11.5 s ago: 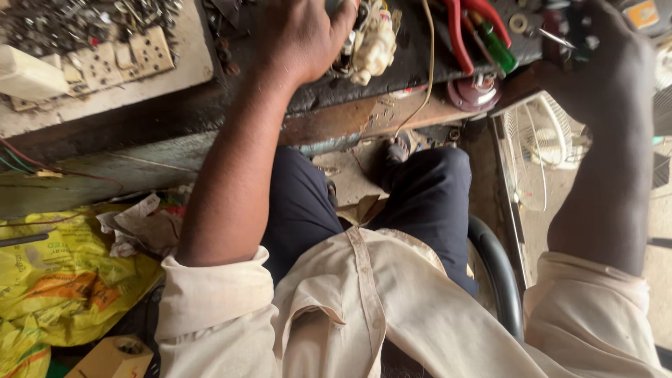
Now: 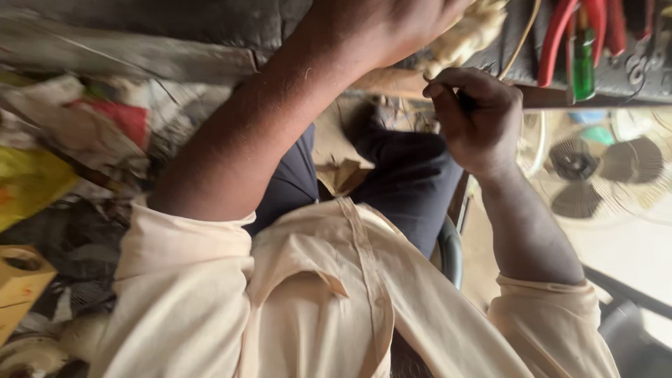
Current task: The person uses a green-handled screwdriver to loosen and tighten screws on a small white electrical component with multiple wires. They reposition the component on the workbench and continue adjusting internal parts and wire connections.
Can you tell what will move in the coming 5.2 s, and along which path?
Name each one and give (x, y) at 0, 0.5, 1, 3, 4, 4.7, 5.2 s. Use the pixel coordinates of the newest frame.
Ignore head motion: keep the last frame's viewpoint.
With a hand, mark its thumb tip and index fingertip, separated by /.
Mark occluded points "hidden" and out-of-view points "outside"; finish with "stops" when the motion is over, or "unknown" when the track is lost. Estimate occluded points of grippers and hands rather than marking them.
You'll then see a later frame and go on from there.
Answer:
fan motor with white gearbox and wires: hidden (430, 19) (431, 25) outside (427, 4) outside (392, 9)
small green-handled screwdriver: (465, 101) (514, 128) hidden (487, 14) stops
long thin metal bolt: hidden hidden hidden hidden (443, 137) (464, 143) (460, 130)
right hand: (440, 87)/(434, 89) (497, 119)/(497, 102) (480, 18)/outside outside (439, 168)/(442, 156) (462, 155)/(465, 137) (459, 140)/(462, 127)

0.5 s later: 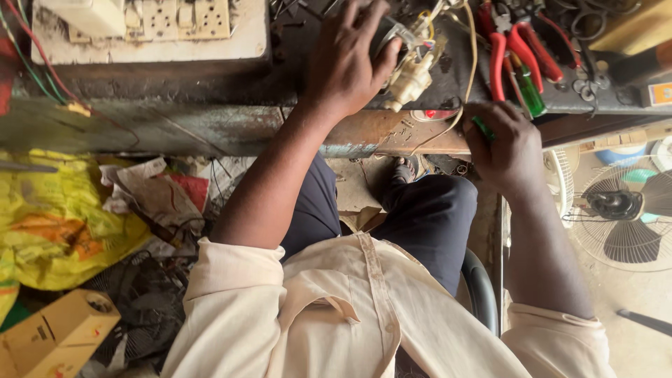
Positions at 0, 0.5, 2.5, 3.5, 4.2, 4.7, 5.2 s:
fan motor with white gearbox and wires: (399, 55) (402, 59) (394, 19) (390, 42) (361, 43) (367, 50) (400, 59)
small green-handled screwdriver: (482, 128) hidden (452, 49) stops
long thin metal bolt: hidden hidden hidden (428, 145) (442, 144) (438, 135) (421, 127)
left hand: (395, 39)/outside (398, 44)/(380, 2) (401, 28)/outside (384, 21)/outside outside/(356, 10) (379, 5)/(354, 2) (388, 50)/outside
right hand: (467, 123)/(464, 109) (447, 52)/(446, 33) outside (429, 171)/(429, 161) (442, 155)/(442, 139) (438, 144)/(440, 133) (432, 120)/(423, 119)

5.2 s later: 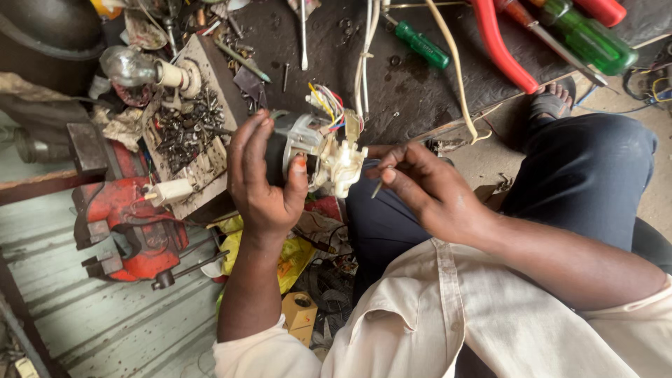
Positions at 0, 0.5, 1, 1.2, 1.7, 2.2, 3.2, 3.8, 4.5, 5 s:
fan motor with white gearbox and wires: (310, 154) (297, 147) (279, 137) (280, 150) (320, 170) (313, 176) (325, 169) (311, 177) (310, 176) (317, 164)
long thin metal bolt: (378, 187) (371, 173) (363, 155) (363, 172) (381, 192) (360, 187) (310, 176) (285, 194) (281, 239) hidden
left hand: (294, 156)/(265, 120) (305, 176)/(257, 147) (305, 180)/(241, 162) (308, 188)/(249, 173) (345, 196)/(305, 213) (351, 195)/(295, 195) (354, 195)/(299, 183) (337, 191)/(292, 181) (340, 189)/(291, 177) (348, 185)/(290, 179)
right hand: (386, 177)/(384, 172) (375, 148)/(369, 151) (381, 129)/(373, 123) (382, 147)/(376, 139) (387, 168)/(387, 161) (357, 209)/(360, 193) (296, 159)/(291, 161) (249, 173)/(259, 174) (255, 220)/(263, 213) (355, 207)/(351, 201)

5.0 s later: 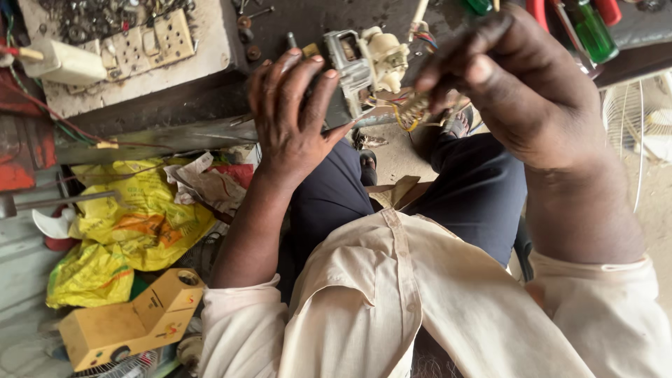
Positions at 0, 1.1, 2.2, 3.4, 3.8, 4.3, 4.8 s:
long thin metal bolt: hidden hidden hidden (379, 105) (398, 87) (406, 57) (400, 68)
right hand: (478, 70)/(469, 66) (425, 110)/(433, 104) (417, 156)/(414, 138) (403, 109)/(403, 99) (424, 89)/(423, 75) (437, 56)/(441, 46) (430, 65)/(433, 57)

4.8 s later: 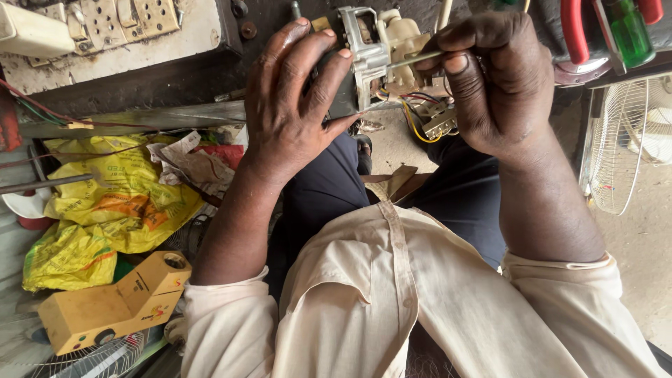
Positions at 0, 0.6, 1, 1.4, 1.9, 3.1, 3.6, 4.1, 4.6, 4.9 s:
fan motor with white gearbox and wires: (363, 59) (362, 59) (362, 61) (361, 59) (363, 65) (365, 65) (366, 69) (364, 78) (364, 78) (366, 85)
long thin metal bolt: (414, 60) (407, 59) (407, 59) (405, 56) (404, 62) (386, 69) (387, 68) (377, 88) (375, 90) hidden
left hand: (354, 120)/(341, 60) (354, 113)/(341, 59) (388, 124)/(331, 47) (396, 102)/(326, 30) (390, 104)/(344, 14) (384, 105)/(354, 25) (389, 104)/(355, 27) (384, 110)/(364, 28) (390, 119)/(369, 31) (385, 121)/(366, 46)
right hand: (447, 59)/(452, 49) (435, 53)/(436, 50) (436, 51)/(434, 49) (434, 50)/(432, 42) (435, 52)/(434, 48) (411, 63)/(411, 58) (409, 65)/(411, 63) (393, 92)/(402, 83) (390, 93)/(396, 85) (492, 44)/(494, 42)

